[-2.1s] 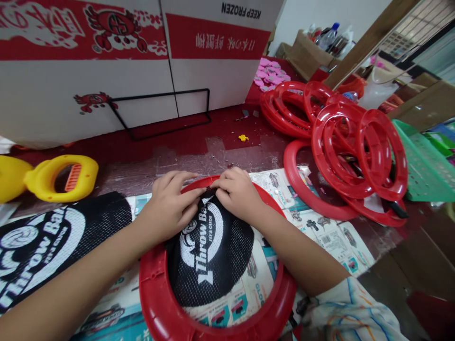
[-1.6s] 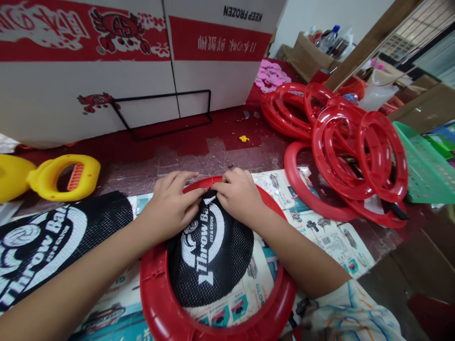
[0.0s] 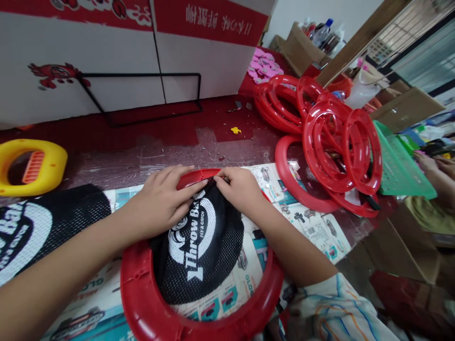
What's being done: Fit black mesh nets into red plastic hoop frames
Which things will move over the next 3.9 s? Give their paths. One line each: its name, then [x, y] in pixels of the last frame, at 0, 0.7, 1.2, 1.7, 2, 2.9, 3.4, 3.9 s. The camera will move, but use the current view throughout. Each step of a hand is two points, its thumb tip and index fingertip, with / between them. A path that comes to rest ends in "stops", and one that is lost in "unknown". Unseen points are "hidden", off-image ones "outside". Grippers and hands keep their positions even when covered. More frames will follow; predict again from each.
red plastic hoop frame: [203, 258] [202, 258] [206, 259] [204, 274] [205, 276] [197, 265] stops
left hand: [187, 195]/[204, 181] [188, 196]/[203, 180] [185, 196]/[199, 178] [185, 201]/[190, 192] [214, 180]/[208, 183] [212, 179]/[209, 184] stops
right hand: [218, 175]/[216, 180] [217, 175]/[215, 179] [218, 175]/[217, 178] [214, 195]/[216, 197] [220, 188]/[217, 188] [225, 188]/[215, 187] [222, 188]/[215, 188] [225, 198]/[221, 193]

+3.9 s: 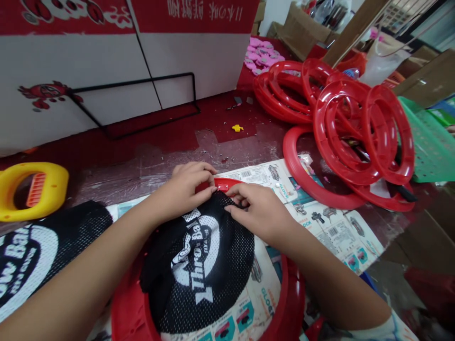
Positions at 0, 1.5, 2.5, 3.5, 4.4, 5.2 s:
red plastic hoop frame: [208, 279] [206, 279] [208, 271] [207, 271] [207, 271] [213, 269]
black Throw Ball mesh net: [198, 260] [200, 257] [206, 252] stops
left hand: [213, 186]/[212, 191] [215, 193]/[229, 191] [212, 193]/[228, 191] [212, 195]/[227, 192] [212, 195]/[227, 192] [208, 196]/[224, 192]
right hand: [231, 204]/[226, 199] [235, 208]/[234, 196] [257, 204]/[246, 201] [256, 207]/[251, 210] [255, 202]/[249, 203] [267, 205]/[265, 213]

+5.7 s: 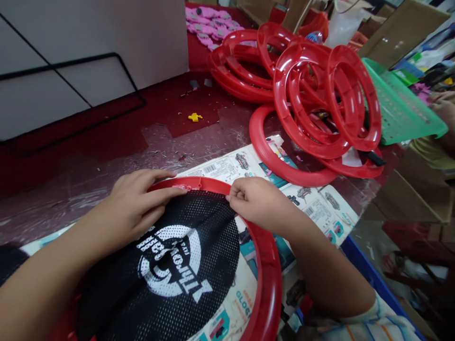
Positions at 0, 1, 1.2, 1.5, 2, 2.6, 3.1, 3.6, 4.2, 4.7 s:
red plastic hoop frame: [171, 284] [170, 286] [169, 289] [169, 291] [201, 283] [196, 277] [184, 273] [185, 273] [189, 272] [185, 269]
black Throw Ball mesh net: [164, 264] [164, 264] [163, 267] [163, 268] [184, 267] [183, 268] [179, 261] [182, 258] stops
left hand: [164, 199]/[184, 192] [164, 200]/[184, 193] [164, 200]/[182, 193] [163, 199]/[181, 190] [135, 225]/[146, 193] [191, 179]/[188, 185] [191, 176]/[187, 185] [191, 174]/[185, 184] [192, 175]/[185, 184] [191, 180]/[186, 187]
right hand: [236, 198]/[237, 207] [235, 200]/[235, 206] [237, 204]/[236, 210] [223, 257]/[230, 253] [211, 208]/[213, 206] [209, 198]/[206, 197] [210, 186]/[199, 190] [209, 180]/[202, 184] [214, 180]/[209, 178] [221, 180]/[220, 175]

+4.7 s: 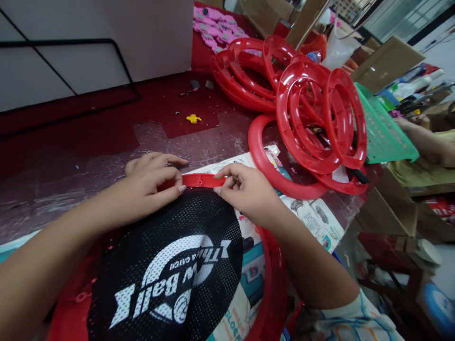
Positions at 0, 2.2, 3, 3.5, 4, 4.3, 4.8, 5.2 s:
red plastic hoop frame: [171, 286] [186, 292] [180, 296] [169, 293] [169, 290] [169, 289] [172, 288] [173, 287]
black Throw Ball mesh net: [168, 270] [170, 284] [178, 283] [171, 279] [171, 275] [172, 274] stops
left hand: [184, 185]/[178, 192] [154, 210]/[137, 213] [183, 190]/[179, 193] [180, 193]/[173, 197] [179, 182]/[174, 192] [181, 181]/[174, 191] stops
right hand: [216, 188]/[216, 183] [203, 218]/[208, 215] [194, 189]/[194, 193] [196, 185]/[194, 190] [202, 189]/[187, 188] [203, 189]/[187, 186] [202, 190]/[190, 192] [210, 193]/[208, 193]

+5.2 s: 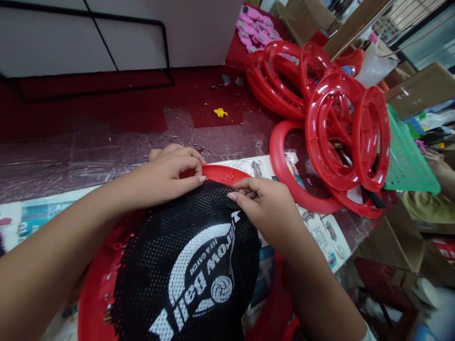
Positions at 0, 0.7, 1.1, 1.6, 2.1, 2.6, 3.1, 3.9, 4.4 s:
red plastic hoop frame: [185, 275] [185, 273] [184, 273] [186, 272] [193, 274] [189, 276] [198, 280] [192, 277] [190, 273]
black Throw Ball mesh net: [188, 262] [190, 259] [189, 259] [192, 260] [193, 261] [183, 267] [191, 271] [188, 267] [188, 262]
left hand: [207, 175]/[194, 184] [204, 178]/[195, 184] [202, 177]/[194, 183] [202, 183]/[215, 184] [203, 179]/[210, 170] [178, 168]/[190, 163] [224, 176]/[218, 178] [221, 179]/[211, 182] [221, 174]/[212, 179]
right hand: [230, 190]/[227, 189] [232, 176]/[231, 182] [232, 178]/[229, 185] [232, 177]/[228, 184] [240, 212]/[241, 214] [237, 215]/[233, 216] [233, 214]/[225, 211] [237, 193]/[225, 186] [235, 190]/[221, 184]

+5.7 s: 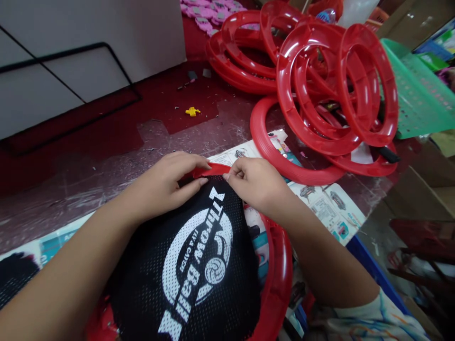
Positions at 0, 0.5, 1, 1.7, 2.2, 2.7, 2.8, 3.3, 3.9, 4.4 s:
red plastic hoop frame: [188, 265] [188, 265] [187, 264] [189, 266] [177, 267] [186, 265] [186, 267] [187, 265] [187, 260] [186, 258]
black Throw Ball mesh net: [186, 258] [186, 256] [187, 257] [188, 258] [175, 260] [188, 262] [189, 264] [189, 262] [191, 253] [191, 252]
left hand: [207, 180]/[211, 172] [204, 182]/[215, 178] [206, 184]/[215, 176] [208, 185]/[216, 177] [194, 178]/[197, 177] [173, 184]/[168, 188] [182, 181]/[180, 180] [194, 173]/[186, 180] [191, 165]/[186, 172] [191, 167]/[188, 173]
right hand: [233, 176]/[231, 183] [231, 172]/[230, 179] [235, 172]/[233, 178] [228, 177]/[227, 182] [227, 188]/[236, 196] [217, 199]/[218, 206] [221, 199]/[218, 207] [218, 180]/[218, 189] [222, 168]/[223, 171] [222, 166]/[225, 173]

